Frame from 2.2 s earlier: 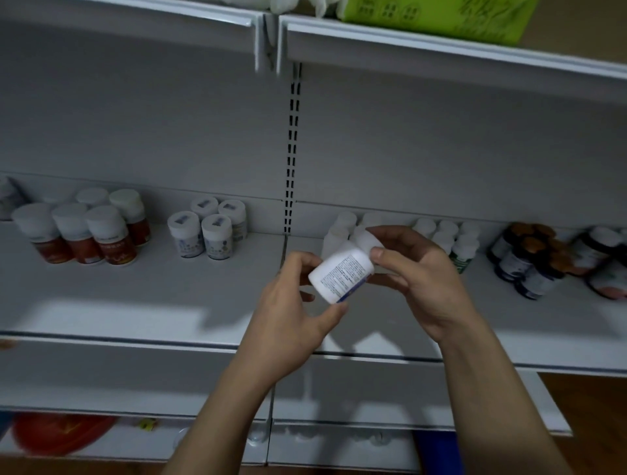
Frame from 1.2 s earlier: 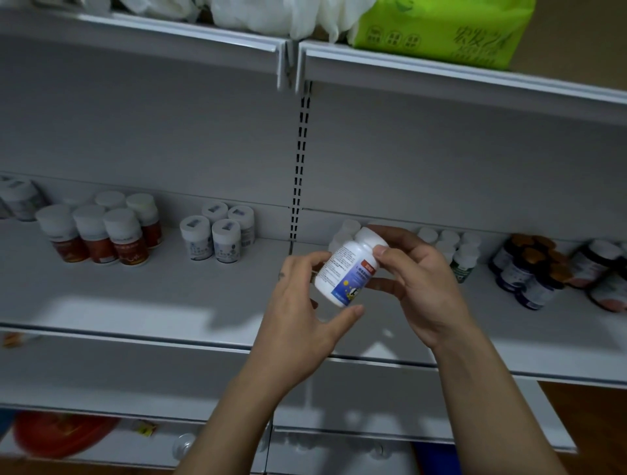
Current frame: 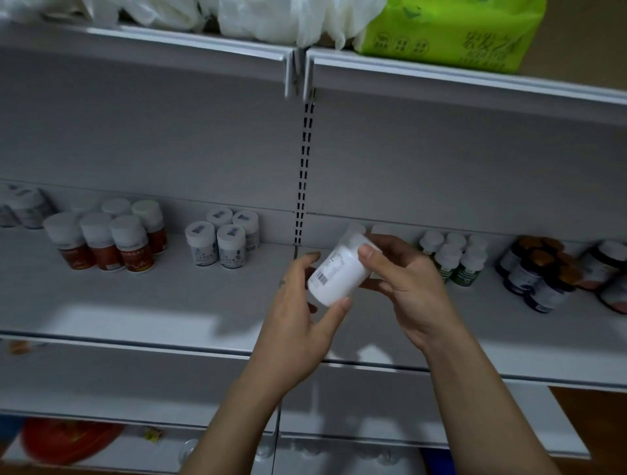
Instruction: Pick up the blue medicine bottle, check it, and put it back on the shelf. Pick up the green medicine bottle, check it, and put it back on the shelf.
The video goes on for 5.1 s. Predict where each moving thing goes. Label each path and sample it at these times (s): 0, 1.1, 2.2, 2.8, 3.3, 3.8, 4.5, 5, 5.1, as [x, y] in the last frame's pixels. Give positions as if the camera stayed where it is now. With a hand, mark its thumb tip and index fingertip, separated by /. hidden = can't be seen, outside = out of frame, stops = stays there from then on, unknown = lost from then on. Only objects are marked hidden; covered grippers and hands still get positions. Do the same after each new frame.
white medicine bottle with blue label: [342, 271] [329, 271] [308, 279] [320, 238] [326, 243] [332, 232] stops
white medicine bottle with green label: [469, 266] [469, 266] [469, 266] [469, 266] [469, 266] [469, 266] [469, 269] [490, 295] [500, 309]
left hand: [349, 298]/[325, 258] [342, 288]/[327, 271] [318, 307]/[293, 271] [302, 296]/[284, 274] [300, 295]/[284, 267] [366, 301]/[352, 271] [470, 293]/[448, 265] [502, 319]/[471, 282] [525, 330]/[488, 284]
right hand: [362, 249]/[354, 239] [345, 254]/[345, 237] [318, 266]/[326, 249] [315, 225]/[325, 217] [330, 229]/[339, 224] [387, 282]/[392, 268] [474, 252]/[483, 245] [503, 281]/[512, 273] [521, 295]/[527, 284]

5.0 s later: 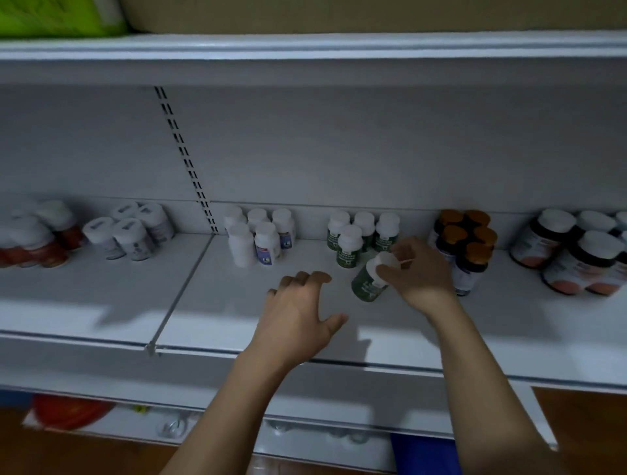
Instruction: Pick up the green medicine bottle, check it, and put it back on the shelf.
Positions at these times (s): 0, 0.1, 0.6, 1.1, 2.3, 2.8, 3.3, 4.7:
white medicine bottle with green label: [373, 278] [366, 295] [382, 310] [382, 288] [380, 292] [378, 293] [383, 295] [363, 294]
left hand: [348, 307]/[329, 267] [363, 319]/[341, 268] [397, 348]/[379, 300] [396, 325]/[375, 273] [389, 317]/[376, 249] [388, 327]/[370, 274] [388, 329]/[377, 275] [375, 329]/[341, 287]
right hand: [379, 264]/[392, 254] [381, 279]/[387, 267] [415, 292]/[407, 273] [407, 256]/[407, 253] [392, 270]/[386, 249] [394, 262]/[387, 251] [412, 279]/[401, 254] [386, 281]/[381, 245]

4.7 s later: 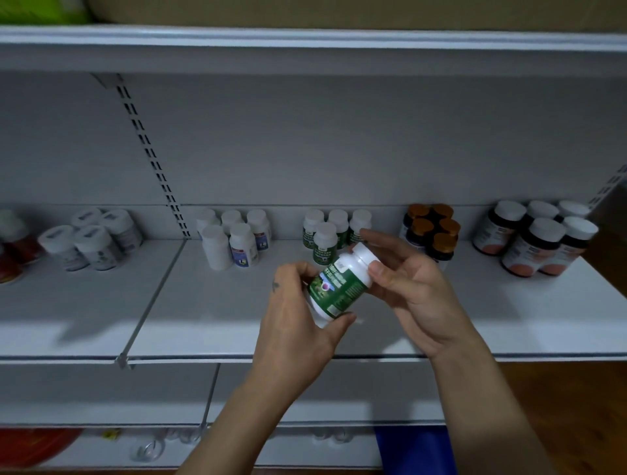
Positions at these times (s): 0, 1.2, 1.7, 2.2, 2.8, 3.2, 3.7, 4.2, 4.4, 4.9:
white medicine bottle with green label: [341, 283] [352, 297] [338, 295] [352, 256] [347, 243] [347, 241] stops
white medicine bottle with green label: [324, 244] [324, 244] [324, 244] [324, 244] [324, 244] [319, 245] [338, 269] [355, 300] [345, 298] [319, 285]
left hand: [354, 317]/[320, 278] [379, 328]/[351, 291] [350, 323]/[332, 286] [320, 304]/[304, 268] [299, 295]/[288, 267] [293, 287]/[281, 262] [340, 296]/[313, 244] [374, 346]/[350, 283] [362, 342]/[342, 283] [330, 327]/[314, 269]
right hand: [362, 268]/[356, 236] [330, 278]/[351, 242] [338, 291]/[341, 255] [350, 246]/[356, 235] [348, 235]/[352, 223] [316, 233]/[329, 217] [352, 255]/[356, 241] [378, 285]/[371, 264] [366, 279]/[360, 262] [342, 261]/[339, 248]

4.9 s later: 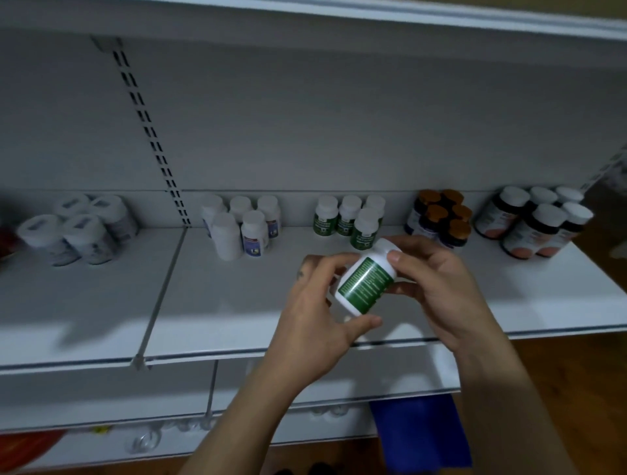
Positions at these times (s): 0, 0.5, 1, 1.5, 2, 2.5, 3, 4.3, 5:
white medicine bottle with green label: [367, 279] [328, 264] [338, 258] [342, 253] [324, 278] [327, 273] [322, 262] [319, 280] [332, 252]
left hand: [383, 321]/[363, 263] [334, 294]/[322, 244] [351, 294]/[330, 237] [337, 283]/[332, 239] [343, 320]/[318, 251] [331, 309]/[319, 255] [335, 297]/[314, 239] [333, 305]/[321, 263] [306, 305]/[298, 267]
right hand: [388, 253]/[384, 240] [353, 246]/[350, 227] [360, 235]/[359, 219] [366, 237]/[357, 212] [341, 259]/[344, 228] [348, 259]/[344, 226] [336, 239]/[342, 214] [325, 266]/[328, 233] [328, 238]/[341, 228]

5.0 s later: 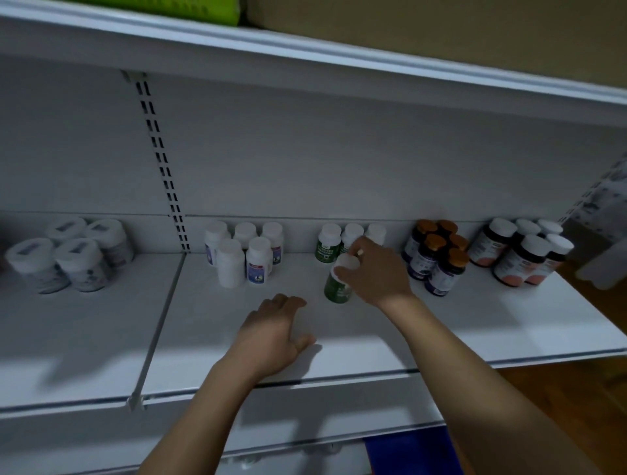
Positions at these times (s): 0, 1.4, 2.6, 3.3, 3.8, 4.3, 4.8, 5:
white medicine bottle with green label: [341, 279] [345, 256] stops
white medicine bottle with green label: [375, 234] [396, 250] [533, 324] [482, 312] [439, 299] [395, 299] [362, 288] [361, 292]
left hand: [316, 334]/[306, 294] [379, 303]/[362, 273] [539, 369]/[502, 315] [504, 351]/[442, 292] [443, 333]/[411, 293] [397, 332]/[365, 285] [370, 322]/[345, 274] [369, 324]/[345, 277]
right hand: [337, 266]/[349, 256] [393, 245]/[390, 231] [525, 306]/[516, 281] [466, 283]/[460, 268] [440, 271]/[421, 257] [407, 281]/[398, 251] [383, 274]/[375, 243] [381, 278]/[372, 249]

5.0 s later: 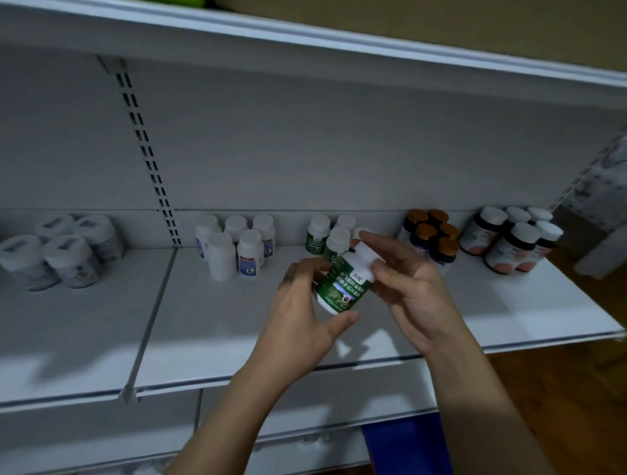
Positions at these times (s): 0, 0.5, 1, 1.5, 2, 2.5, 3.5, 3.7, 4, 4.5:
white medicine bottle with green label: [348, 280] [374, 275] [420, 273] [432, 284] [409, 282] [411, 273] [421, 294] [419, 284] [403, 287] [409, 236]
left hand: [358, 312]/[333, 266] [383, 305]/[359, 264] [425, 306]/[402, 261] [437, 318]/[418, 276] [420, 319]/[403, 268] [416, 307]/[397, 258] [438, 319]/[411, 279] [430, 296]/[411, 279] [399, 289]/[399, 278] [341, 290]/[326, 272]
right hand: [368, 266]/[360, 237] [399, 259]/[384, 237] [448, 255]/[434, 238] [454, 265]/[444, 247] [431, 261]/[411, 240] [424, 249]/[421, 235] [426, 257]/[421, 266] [426, 257]/[416, 255] [415, 267]/[404, 249] [414, 220]/[412, 205]

